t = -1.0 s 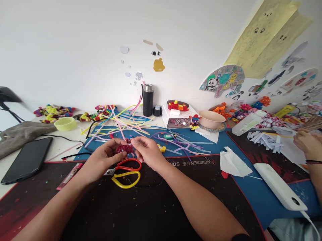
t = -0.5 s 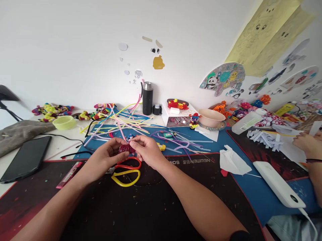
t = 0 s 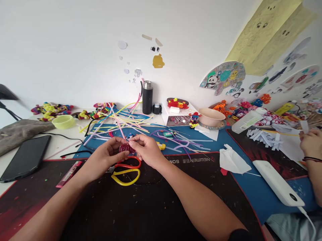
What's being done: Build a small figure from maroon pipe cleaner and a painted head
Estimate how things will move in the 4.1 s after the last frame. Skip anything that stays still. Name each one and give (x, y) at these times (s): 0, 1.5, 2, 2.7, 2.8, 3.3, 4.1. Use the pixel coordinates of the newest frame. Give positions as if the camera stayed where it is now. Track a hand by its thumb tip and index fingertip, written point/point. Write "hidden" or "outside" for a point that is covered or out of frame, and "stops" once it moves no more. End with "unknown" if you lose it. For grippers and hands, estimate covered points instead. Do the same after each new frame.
coiled maroon pipe cleaner body: (124, 148) (122, 142) (122, 144) (122, 142) (122, 142) (124, 142) (125, 142)
left hand: (132, 151)/(129, 144) (124, 142)/(123, 144) (125, 145)/(125, 145) (126, 144)/(121, 141) (126, 145)/(121, 140) (122, 145)/(127, 141) (129, 144)/(127, 140)
right hand: (127, 141)/(129, 143) (126, 137)/(130, 145) (125, 139)/(132, 145) (128, 136)/(132, 145) (130, 134)/(133, 146) (124, 141)/(130, 146) (125, 143)/(128, 142)

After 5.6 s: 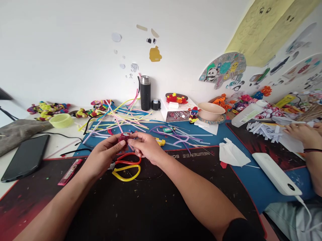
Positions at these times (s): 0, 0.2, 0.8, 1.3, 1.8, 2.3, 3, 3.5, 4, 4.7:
left hand: (127, 141)/(128, 138) (127, 140)/(127, 137) (129, 141)/(124, 137) (125, 140)/(126, 137) (126, 140)/(127, 138) (128, 140)/(126, 132) (133, 144)/(128, 140) (129, 145)/(121, 143) (131, 144)/(122, 142) (133, 147)/(124, 145)
right hand: (124, 140)/(126, 139) (122, 138)/(126, 140) (123, 139)/(126, 139) (123, 143)/(125, 143) (124, 138)/(127, 140) (123, 139)/(125, 141) (124, 135)/(129, 140) (125, 136)/(131, 140) (126, 133)/(132, 140) (127, 132)/(133, 141)

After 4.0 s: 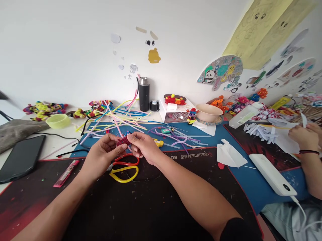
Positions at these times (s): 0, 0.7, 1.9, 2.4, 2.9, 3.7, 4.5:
coiled maroon pipe cleaner body: (123, 141) (126, 144) (125, 140) (120, 138) (110, 131) hidden (105, 131)
left hand: (129, 145)/(120, 143) (131, 148)/(122, 146) (122, 145)/(118, 142) (120, 142)/(118, 137) (113, 134)/(107, 136) unknown
right hand: (124, 134)/(130, 141) (125, 133)/(131, 142) (113, 147)/(123, 147) (117, 145)/(126, 145) (125, 139)/(128, 142) (130, 134)/(133, 136) (122, 141)/(123, 134)

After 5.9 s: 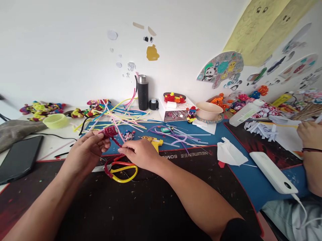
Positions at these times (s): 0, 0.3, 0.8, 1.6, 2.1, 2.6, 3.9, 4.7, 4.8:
coiled maroon pipe cleaner body: (110, 132) (109, 141) (102, 132) (94, 128) (116, 136) hidden (110, 134) (114, 150) (115, 151)
wavy maroon pipe cleaner strand: (118, 153) (124, 145) (123, 141) (115, 142) (118, 145) (120, 147) (119, 147) (125, 154) (126, 154)
left hand: (107, 136)/(101, 136) (104, 141)/(100, 143) (104, 136)/(97, 134) (92, 133)/(83, 131) (115, 140)/(108, 137) unknown
right hand: (117, 149)/(119, 153) (123, 142)/(125, 147) (126, 137)/(127, 143) (121, 146)/(123, 146) (117, 146)/(121, 148) (119, 146)/(124, 154) (115, 150)/(122, 158) (122, 146)/(123, 152) (122, 145)/(122, 149)

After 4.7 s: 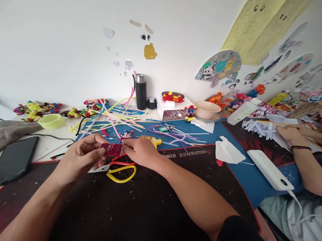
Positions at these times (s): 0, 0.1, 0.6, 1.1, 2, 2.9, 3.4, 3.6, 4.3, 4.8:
coiled maroon pipe cleaner body: (112, 150) (112, 152) (111, 136) (113, 140) (105, 141) (83, 135) (104, 134) (107, 134) (120, 141) (118, 142)
wavy maroon pipe cleaner strand: (123, 154) (123, 154) (120, 141) (119, 145) (117, 148) (112, 160) (123, 173) stops
left hand: (111, 153)/(104, 147) (113, 156)/(106, 150) (111, 138)/(107, 138) (112, 136)/(107, 143) (118, 143)/(113, 140) (91, 126)/(88, 131) (106, 136)/(102, 133) (108, 137)/(106, 134) (121, 144)/(118, 142) (123, 142)/(122, 140)
right hand: (119, 146)/(120, 152) (120, 145)/(120, 149) (122, 142)/(126, 148) (120, 146)/(126, 153) (113, 152)/(120, 151) (110, 161)/(123, 167) (129, 130)/(127, 132) (128, 130)/(127, 134) (115, 143)/(119, 140) (116, 140)/(120, 139)

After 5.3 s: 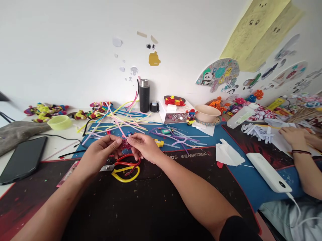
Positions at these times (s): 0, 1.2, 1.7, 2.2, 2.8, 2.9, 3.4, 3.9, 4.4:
coiled maroon pipe cleaner body: (125, 143) (127, 140) (125, 140) (125, 140) (129, 138) (129, 139) (128, 138) stops
left hand: (125, 139)/(123, 145) (128, 143)/(127, 137) (129, 142)/(126, 139) (127, 142)/(123, 140) (129, 141)/(126, 139) (131, 143)/(127, 141) (128, 141)/(124, 139) (131, 141)/(124, 140) (131, 142)/(124, 142)
right hand: (124, 139)/(128, 143) (131, 132)/(133, 141) (127, 137)/(127, 139) (129, 134)/(126, 139) (130, 132)/(128, 138) (129, 132)/(126, 137) (129, 133)/(129, 139) (127, 134)/(128, 142) (127, 135)/(128, 141)

